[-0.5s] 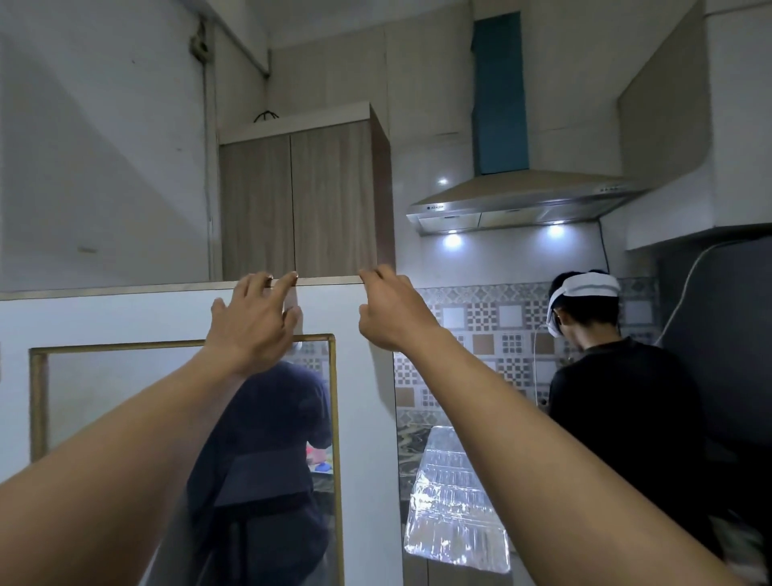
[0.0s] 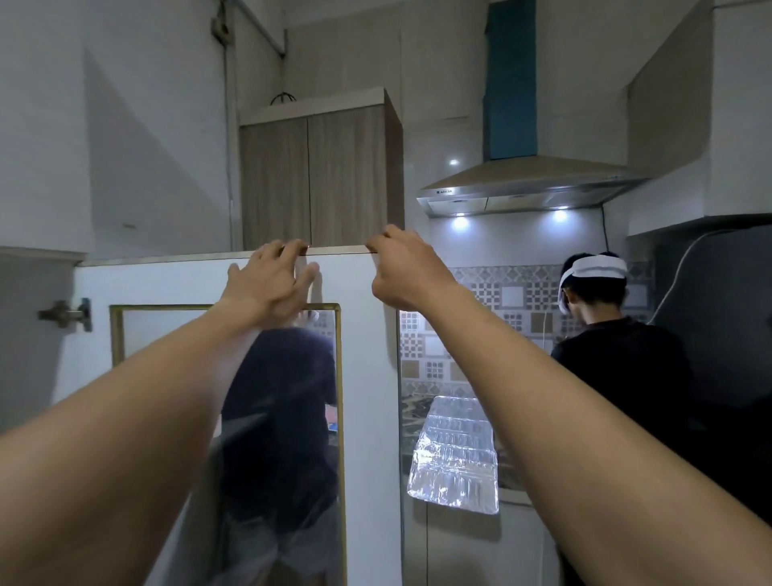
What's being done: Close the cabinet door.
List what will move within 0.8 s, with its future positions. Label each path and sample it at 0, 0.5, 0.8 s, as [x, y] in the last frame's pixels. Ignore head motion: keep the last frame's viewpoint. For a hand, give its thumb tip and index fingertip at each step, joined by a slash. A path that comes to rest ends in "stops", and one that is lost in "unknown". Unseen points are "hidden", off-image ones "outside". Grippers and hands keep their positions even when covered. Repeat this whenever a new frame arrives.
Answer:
glass-paneled wooden cabinet door: [229, 435] [133, 572] outside
left hand: [315, 262]/[304, 246] [140, 184]/[165, 232] outside
right hand: [385, 273]/[371, 251] [209, 181]/[200, 228] outside

